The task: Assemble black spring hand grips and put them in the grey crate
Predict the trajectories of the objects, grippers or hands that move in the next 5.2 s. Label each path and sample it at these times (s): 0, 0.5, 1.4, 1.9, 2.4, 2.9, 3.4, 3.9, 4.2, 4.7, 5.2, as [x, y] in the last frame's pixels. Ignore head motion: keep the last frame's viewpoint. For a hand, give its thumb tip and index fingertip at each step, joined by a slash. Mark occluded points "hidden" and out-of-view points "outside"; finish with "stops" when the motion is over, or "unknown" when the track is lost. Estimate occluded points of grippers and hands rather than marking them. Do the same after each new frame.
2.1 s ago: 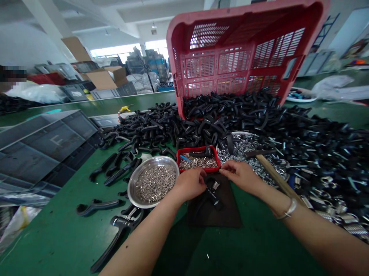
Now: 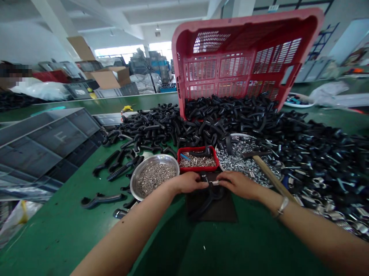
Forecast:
black spring hand grip: [209, 192] [206, 191] [203, 192] [202, 192] [202, 192] [203, 192] [197, 196] [197, 196] [197, 196] [203, 194] [204, 193]
blue-handled screwdriver: [187, 159] [187, 159] [200, 148] [224, 174] [222, 173] [228, 173] [199, 150] stops
left hand: [210, 186]/[203, 188] [202, 183]/[197, 171] [202, 182]/[196, 172] [201, 181]/[197, 172] [200, 181]/[197, 172] [201, 182]/[197, 172] [169, 182]/[167, 180] [162, 177]/[162, 177] [163, 173]/[163, 174] [199, 184]/[199, 183] [199, 184]/[198, 183]
right hand: [219, 183]/[216, 183] [207, 156]/[205, 156] [200, 151]/[201, 150] [216, 175]/[223, 171] [211, 175]/[218, 171] [216, 173]/[224, 169] [193, 152]/[193, 149] [166, 171]/[167, 172] [178, 167]/[181, 170] [216, 177]/[216, 178] [217, 179]/[217, 180]

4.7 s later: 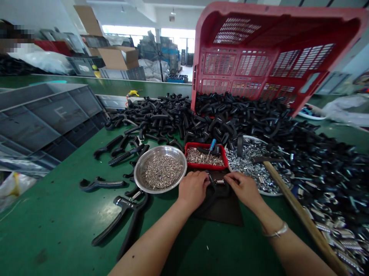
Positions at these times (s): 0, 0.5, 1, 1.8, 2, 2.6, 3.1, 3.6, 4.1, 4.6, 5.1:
left hand: [208, 182]/[207, 181] [207, 182]/[206, 181] [208, 182]/[206, 182] [207, 182]/[205, 181] [207, 182]/[205, 181] [217, 183]/[214, 187] [210, 176]/[209, 178] [203, 182]/[204, 181] [202, 181]/[203, 181] [207, 181]/[208, 181] [214, 182]/[215, 183]
right hand: [226, 177]/[224, 178] [227, 179]/[226, 181] [227, 180]/[226, 182] [228, 181]/[226, 181] [229, 182]/[226, 181] [218, 186]/[214, 183] [219, 184]/[217, 185] [217, 188]/[215, 187] [217, 186]/[215, 187] [223, 194]/[213, 188] [226, 201]/[218, 188]

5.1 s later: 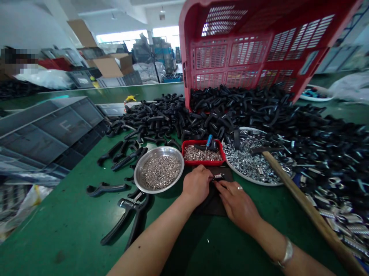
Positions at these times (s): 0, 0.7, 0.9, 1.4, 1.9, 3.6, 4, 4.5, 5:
black spring hand grip: [212, 188] [212, 188] [215, 188] [213, 187] [213, 187] [203, 204] [130, 216] [118, 213] [105, 210]
wooden-handled hammer: [289, 184] [289, 184] [289, 182] [281, 195] [267, 195] hidden [281, 179] [278, 186] [276, 182]
left hand: [210, 177]/[211, 178] [210, 183]/[214, 176] [212, 189]/[217, 182] [211, 202]/[216, 182] [209, 202]/[216, 182] [202, 225]/[195, 193] [136, 232]/[119, 204] unknown
right hand: [224, 195]/[215, 183] [269, 190]/[267, 174] [299, 198]/[297, 185] [297, 230]/[290, 200] [300, 224]/[291, 198] unknown

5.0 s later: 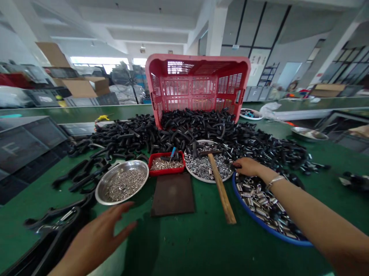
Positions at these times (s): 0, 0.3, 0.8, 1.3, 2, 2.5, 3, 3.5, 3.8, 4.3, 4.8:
steel spring with adjuster screw: [235, 165] [216, 168] [209, 165] [219, 165] [185, 177] [182, 176] [183, 167] [182, 171] [182, 172] [188, 165] [183, 167]
black plastic grip handle: hidden hidden hidden hidden hidden hidden hidden hidden [149, 147] [150, 140] [176, 189]
right hand: [239, 169]/[236, 168] [221, 172]/[214, 170] [209, 167]/[208, 166] [218, 165]/[218, 165] [184, 172]/[185, 176] [181, 173]/[184, 173] [182, 170]/[182, 166] [181, 173]/[181, 169] [180, 174]/[180, 170] [186, 165]/[187, 163] [181, 169]/[181, 165]

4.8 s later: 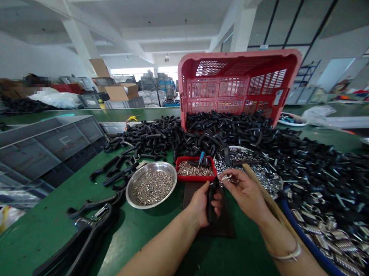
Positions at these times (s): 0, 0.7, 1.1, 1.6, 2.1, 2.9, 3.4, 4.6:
steel spring with adjuster screw: [225, 178] [218, 187] [205, 181] [208, 181] [206, 183] [209, 184] [202, 176] [202, 178]
black plastic grip handle: [212, 202] [210, 209] [208, 202] [211, 200] [211, 202] [208, 204] [203, 194] [203, 193]
small black plastic cap: hidden hidden hidden hidden hidden [237, 185] [208, 192] [202, 185]
left hand: [209, 181]/[217, 190] [214, 185]/[219, 201] [205, 181]/[212, 189] [206, 181]/[217, 188] [215, 185]/[215, 188] [211, 183]/[216, 189] [203, 188]/[209, 192] [212, 181]/[208, 187]
right hand: [224, 180]/[222, 174] [218, 180]/[217, 182] [224, 163]/[220, 165] [219, 181]/[211, 182] [218, 190]/[212, 186] [241, 184]/[237, 180] [217, 205]/[206, 194] [217, 181]/[219, 195]

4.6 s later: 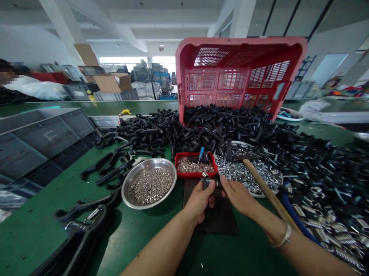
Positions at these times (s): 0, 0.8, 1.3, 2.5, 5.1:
steel spring with adjuster screw: [205, 176] [209, 177] hidden [222, 200] [226, 188]
black plastic grip handle: [206, 192] [212, 189] [215, 205] [202, 201] [220, 201]
small black plastic cap: [205, 184] [207, 185] [218, 213] [211, 211] [233, 209]
left hand: [217, 180]/[211, 185] [221, 185]/[216, 188] [222, 221]/[216, 202] [203, 176]/[204, 176] [239, 221]/[214, 188]
right hand: [222, 180]/[222, 194] [224, 182]/[227, 205] [224, 197]/[216, 192] [273, 202]/[273, 198] unknown

